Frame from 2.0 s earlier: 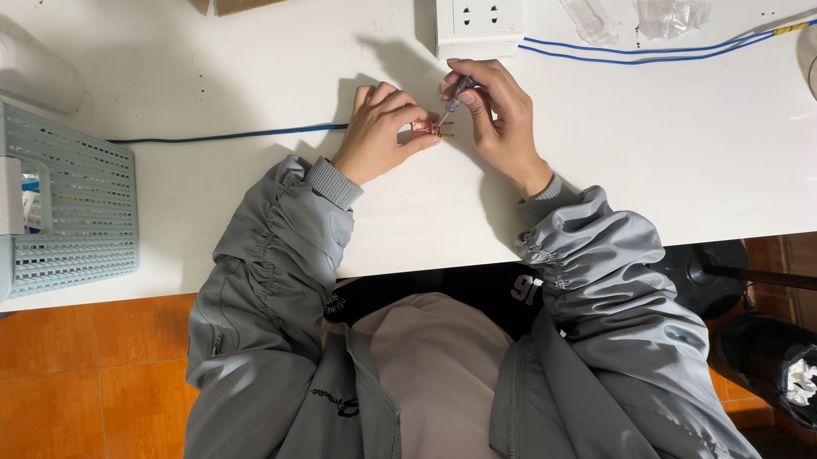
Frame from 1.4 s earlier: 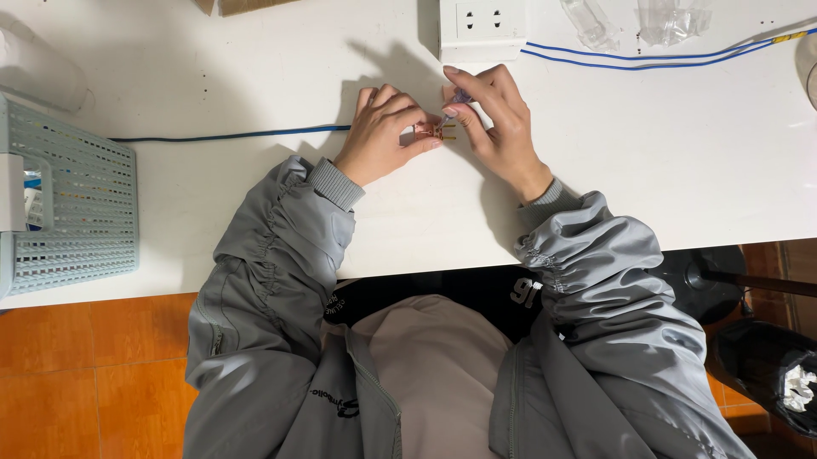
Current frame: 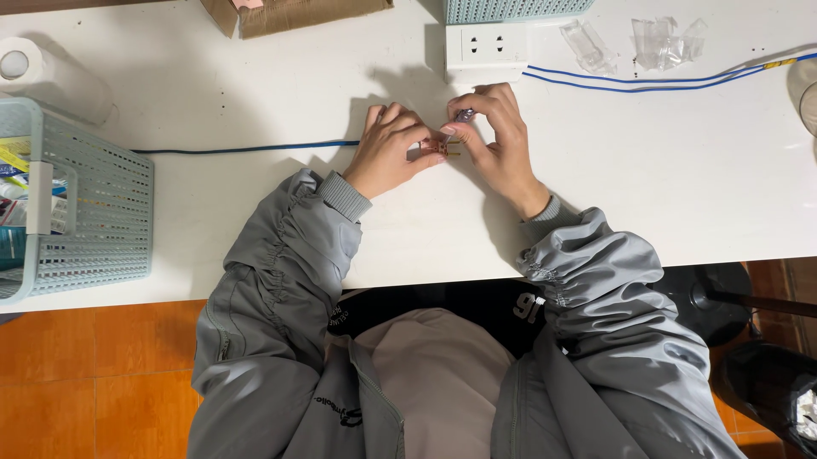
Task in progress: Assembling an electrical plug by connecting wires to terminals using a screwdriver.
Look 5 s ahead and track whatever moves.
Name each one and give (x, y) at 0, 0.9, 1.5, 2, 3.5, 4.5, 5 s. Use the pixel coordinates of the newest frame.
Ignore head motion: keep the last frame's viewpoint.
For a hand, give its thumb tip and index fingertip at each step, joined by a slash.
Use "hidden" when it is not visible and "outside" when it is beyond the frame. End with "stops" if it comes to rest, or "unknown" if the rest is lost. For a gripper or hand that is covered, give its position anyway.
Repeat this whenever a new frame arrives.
clear-handled screwdriver: (461, 119) (460, 115) (504, 109) (488, 120) (481, 129) (474, 124) (449, 109)
pink plug body with brass pins: (437, 148) (436, 145) (438, 146) (434, 148) (440, 145) (441, 124) (388, 71)
pink plug cover: (452, 112) (452, 112) (461, 112) (442, 139) (440, 141) (437, 121) (382, 73)
left hand: (444, 159)/(428, 149) (444, 160)/(430, 143) (418, 118)/(417, 109) (407, 117)/(406, 113) (439, 144)/(435, 138) (429, 129)/(438, 114) (386, 87)/(377, 69)
right hand: (450, 123)/(454, 110) (453, 123)/(460, 93) (460, 123)/(470, 100) (442, 155)/(446, 129) (442, 158)/(447, 132) (439, 140)/(447, 107) (413, 128)/(423, 109)

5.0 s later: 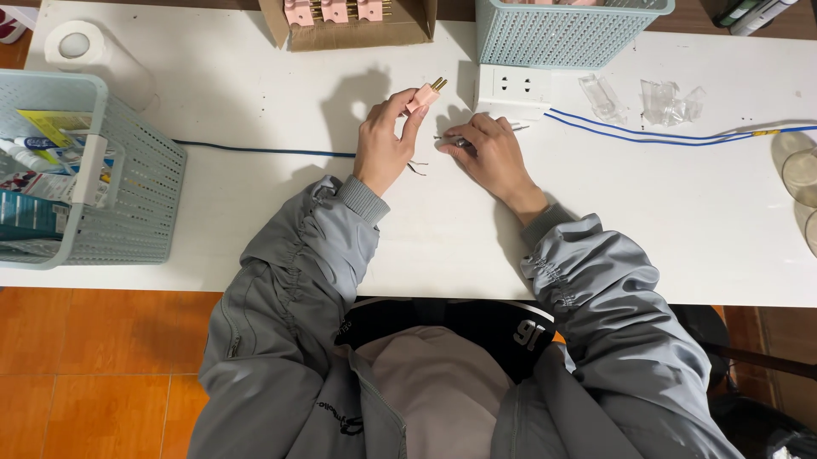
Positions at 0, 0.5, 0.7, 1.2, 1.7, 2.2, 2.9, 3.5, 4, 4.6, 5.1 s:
clear-handled screwdriver: (475, 136) (468, 136) (462, 135) (478, 134) (478, 136) (501, 124) (480, 129) (484, 131) (479, 130) stops
pink plug body with brass pins: (425, 96) (409, 84) (412, 84) (440, 110) (450, 117) (452, 120) (429, 97) (432, 104) (437, 109) stops
pink plug cover: (423, 97) (408, 85) (411, 85) (439, 109) (449, 118) (452, 121) (431, 99) (434, 105) (440, 111) stops
left hand: (423, 110)/(417, 92) (407, 99)/(406, 79) (411, 98)/(409, 81) (439, 124)/(445, 113) (451, 131)/(457, 121) (441, 124)/(452, 113) (420, 108)/(425, 98) (430, 119)/(427, 107) (441, 127)/(430, 114) stops
right hand: (439, 150)/(450, 134) (434, 145)/(436, 137) (431, 142)/(433, 137) (452, 130)/(450, 126) (458, 130)/(453, 125) (488, 118)/(480, 107) (481, 137)/(484, 122) (484, 134)/(483, 124) (480, 135)/(487, 131) (484, 128)/(480, 132) (479, 131)/(479, 131)

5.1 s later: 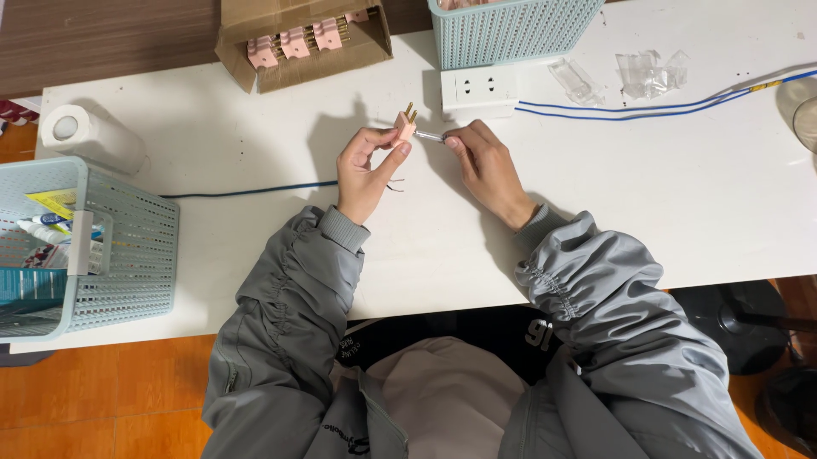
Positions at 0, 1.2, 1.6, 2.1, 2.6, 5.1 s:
clear-handled screwdriver: (443, 139) (443, 140) (445, 142) (443, 144) (428, 161) hidden
left hand: (408, 147)/(396, 137) (406, 146)/(394, 136) (407, 147)/(395, 135) (401, 144)/(391, 134) (390, 146)/(383, 142) (351, 113)/(350, 112)
right hand: (446, 142)/(448, 140) (445, 143)/(450, 139) (444, 145)/(450, 141) (442, 149)/(445, 144) (435, 161)/(429, 174) unknown

